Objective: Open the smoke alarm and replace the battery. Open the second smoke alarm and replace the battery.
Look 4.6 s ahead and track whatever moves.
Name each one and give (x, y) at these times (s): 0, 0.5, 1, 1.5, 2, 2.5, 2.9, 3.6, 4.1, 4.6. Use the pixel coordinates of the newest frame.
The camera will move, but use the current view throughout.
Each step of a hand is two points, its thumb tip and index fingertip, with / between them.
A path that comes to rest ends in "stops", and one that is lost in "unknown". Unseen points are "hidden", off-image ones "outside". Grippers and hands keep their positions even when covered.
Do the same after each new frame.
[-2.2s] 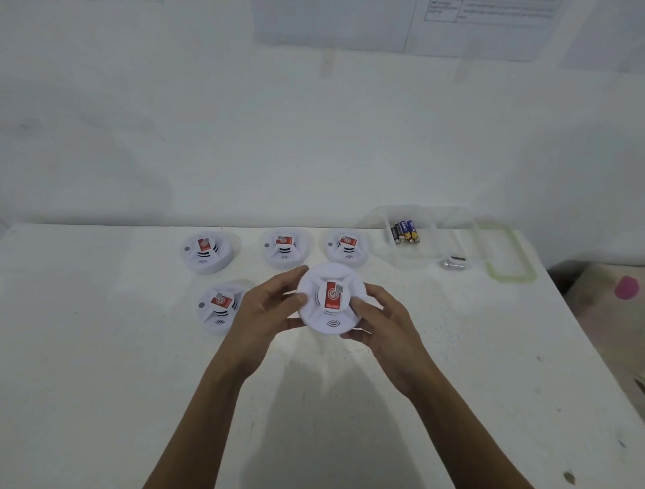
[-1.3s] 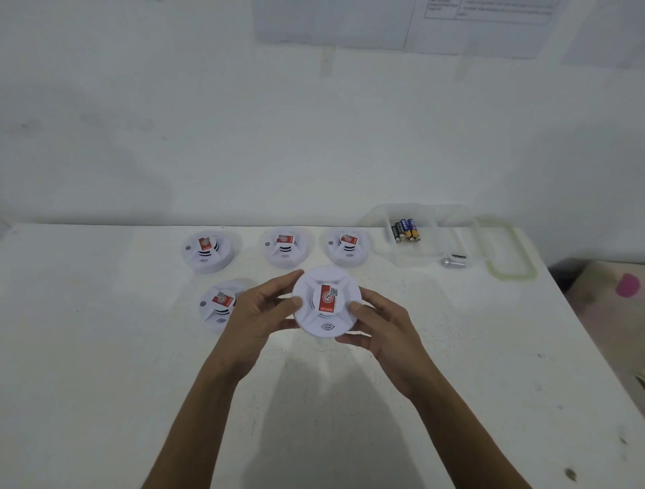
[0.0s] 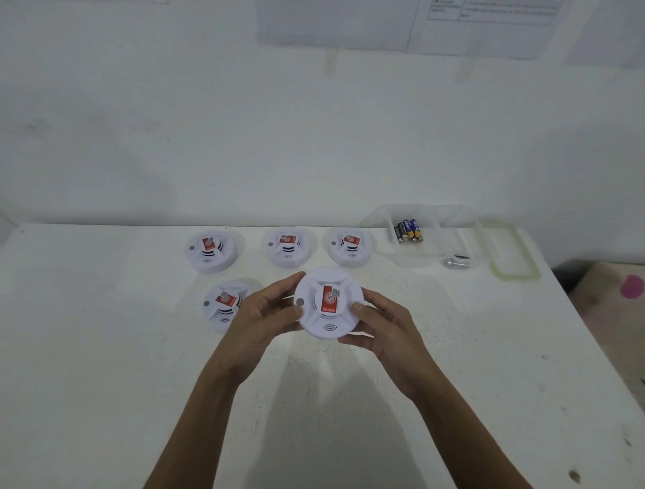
white round smoke alarm: (330, 302) (328, 307) (326, 308) (326, 309) (326, 309) (324, 308) (320, 305) (300, 299) stops
left hand: (304, 306)/(309, 277) (303, 310)/(307, 280) (303, 311)/(306, 282) (303, 312)/(306, 282) (303, 312)/(306, 282) (301, 311)/(305, 282) (297, 308)/(300, 281) (281, 300)/(276, 285) (284, 306)/(277, 288) (210, 308)/(221, 298)
right hand: (351, 304)/(344, 288) (350, 307)/(343, 290) (349, 307)/(342, 294) (349, 308)/(342, 294) (349, 309)/(342, 295) (347, 308)/(340, 294) (341, 305)/(345, 293) (322, 298)/(320, 289) (326, 302)/(333, 289) (270, 297)/(272, 278)

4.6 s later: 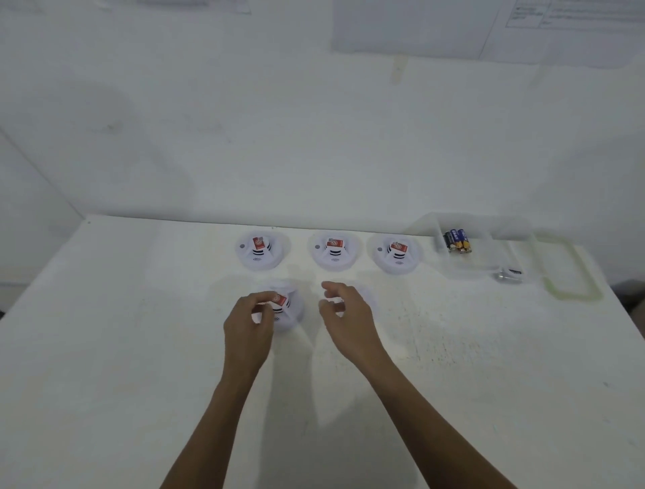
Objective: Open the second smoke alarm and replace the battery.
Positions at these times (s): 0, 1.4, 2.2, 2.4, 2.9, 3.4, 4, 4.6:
white round smoke alarm: (277, 307) (341, 328) (368, 351) (369, 358) (352, 349) (367, 350) (383, 353) (391, 359)
white plastic mounting plate: hidden (345, 326) (376, 349) (400, 339) (456, 337) (424, 362) (445, 379) (445, 379)
blue and yellow battery pair: hidden hidden hidden (364, 334) (349, 326) (363, 330) (379, 331) (391, 338)
left hand: (265, 306)/(276, 297) (314, 296)/(364, 297) (345, 315)/(374, 317) (348, 344)/(374, 322) (337, 325)/(371, 315) (352, 322)/(386, 318) (364, 323)/(394, 314) (363, 331)/(390, 320)
right hand: (324, 300)/(325, 281) (369, 329)/(367, 310) (350, 357)/(390, 320) (386, 338)/(395, 344) (456, 328)/(447, 348) (412, 377)/(423, 363) (434, 339)/(431, 334) (395, 350)/(408, 337)

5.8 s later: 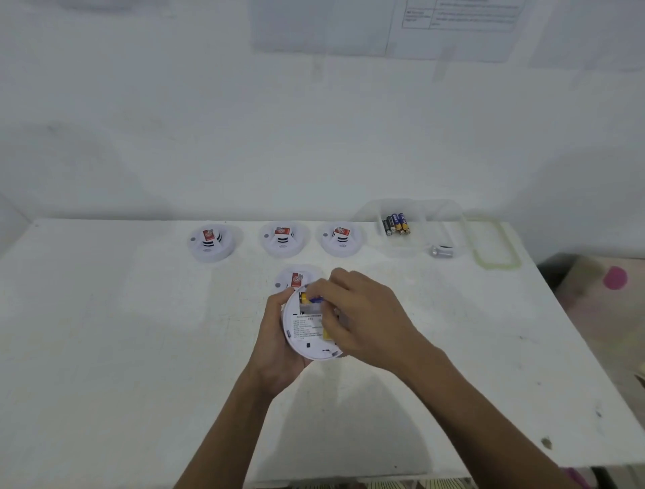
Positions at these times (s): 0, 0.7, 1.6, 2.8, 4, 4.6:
white round smoke alarm: (316, 322) (330, 339) (363, 294) (366, 276) (353, 276) (353, 280)
blue and yellow battery pair: (312, 298) hidden (441, 238) (435, 237) stops
blue and yellow battery pair: (400, 224) (400, 224) (400, 224) (400, 224) hidden (417, 204)
left hand: (291, 291)/(325, 288) (305, 302)/(332, 297) (342, 267)/(380, 272) (359, 253)/(375, 259) (345, 253)/(363, 260) (347, 258)/(364, 264)
right hand: (324, 303)/(311, 295) (329, 318)/(315, 308) (435, 242)/(431, 232) (438, 205)/(433, 203) (404, 226)/(395, 218) (420, 202)/(415, 199)

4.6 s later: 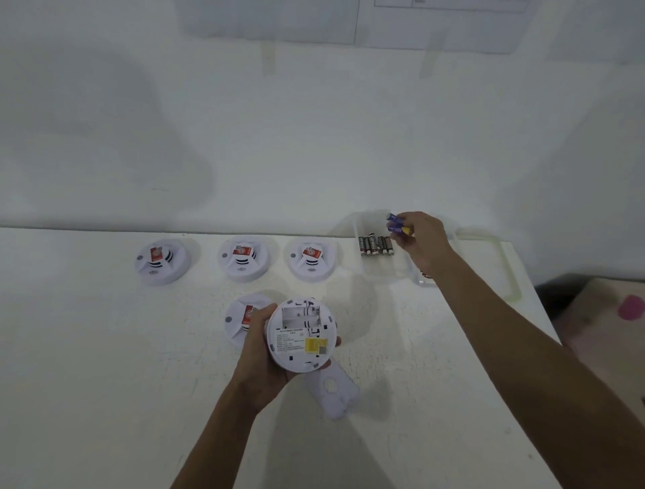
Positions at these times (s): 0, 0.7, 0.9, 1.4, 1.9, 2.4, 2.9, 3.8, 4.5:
white round smoke alarm: (301, 335) (280, 350) (275, 352) (260, 357) (247, 364) (258, 357) (241, 354) (249, 343) (250, 341)
blue and yellow battery pair: (399, 225) (388, 246) (364, 263) (292, 317) (280, 318) (269, 320) (258, 321) (251, 323) (249, 322)
left hand: (290, 312)/(322, 309) (265, 322)/(304, 319) (250, 319)/(290, 324) (246, 323)/(269, 331) (219, 368)/(265, 335) (246, 321)/(261, 329) (231, 327)/(270, 311) (223, 313)/(260, 318) (235, 316)/(238, 322)
right hand: (403, 223)/(397, 220) (392, 236)/(387, 241) (369, 252)/(364, 256) (282, 314)/(292, 303) (276, 351)/(249, 316) (261, 359)/(247, 325) (262, 323)/(259, 309) (265, 330)/(276, 316) (252, 337)/(271, 325)

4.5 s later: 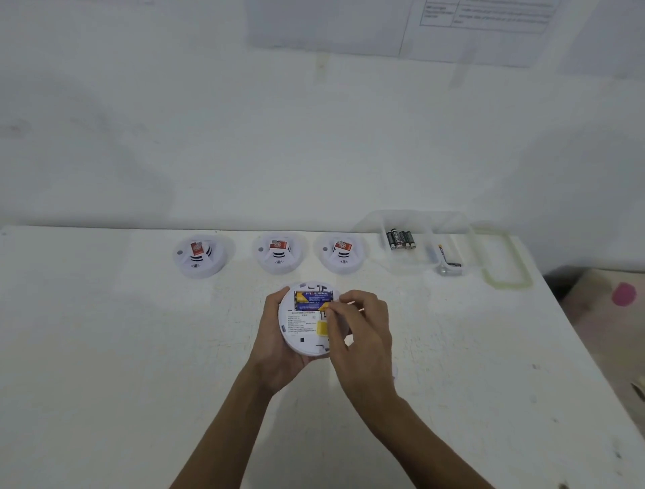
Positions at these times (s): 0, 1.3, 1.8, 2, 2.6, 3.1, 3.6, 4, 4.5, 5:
white round smoke alarm: (312, 319) (307, 325) (304, 323) (305, 323) (306, 324) (309, 324) (308, 323) (305, 320) (316, 310) (329, 308)
white plastic mounting plate: hidden (367, 351) (367, 314) (339, 319) (312, 322) (313, 323) (312, 324) (309, 319) hidden hidden
blue and yellow battery pair: (313, 300) (306, 309) (304, 307) (300, 308) hidden hidden hidden hidden hidden hidden
left hand: (292, 299)/(307, 299) (296, 300)/(330, 300) (284, 300)/(313, 299) (294, 294)/(313, 297) (281, 302)/(314, 296) (293, 296)/(309, 295) (291, 295)/(310, 296) (284, 297)/(315, 290) (300, 287)/(313, 280) (299, 308)/(305, 282)
right hand: (324, 311)/(331, 304) (368, 348)/(373, 359) (337, 320)/(364, 315) (304, 326)/(333, 302) (287, 331)/(312, 305) (288, 322)/(314, 294) (292, 313)/(315, 295) (324, 318)/(321, 309) (312, 325)/(323, 299) (352, 311)/(348, 298)

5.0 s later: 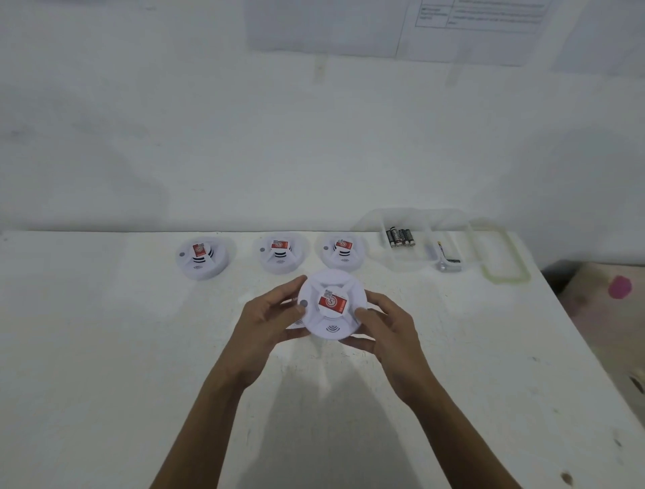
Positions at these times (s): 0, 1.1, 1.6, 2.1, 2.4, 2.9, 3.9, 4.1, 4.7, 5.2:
white round smoke alarm: (333, 305) (325, 307) (325, 309) (325, 307) (325, 307) (325, 309) (322, 310) (321, 310) (315, 312) (294, 312)
left hand: (304, 305)/(309, 279) (296, 306)/(300, 282) (296, 306)/(300, 283) (302, 310)/(303, 282) (302, 313)/(302, 283) (300, 316)/(301, 286) (297, 315)/(299, 285) (296, 316)/(298, 285) (291, 315)/(292, 287) (270, 316)/(270, 291)
right hand: (355, 307)/(351, 294) (348, 310)/(343, 297) (348, 312)/(342, 300) (349, 310)/(343, 298) (349, 311)/(343, 299) (348, 313)/(342, 301) (345, 314)/(339, 302) (344, 315)/(338, 302) (336, 314)/(334, 300) (314, 314)/(322, 302)

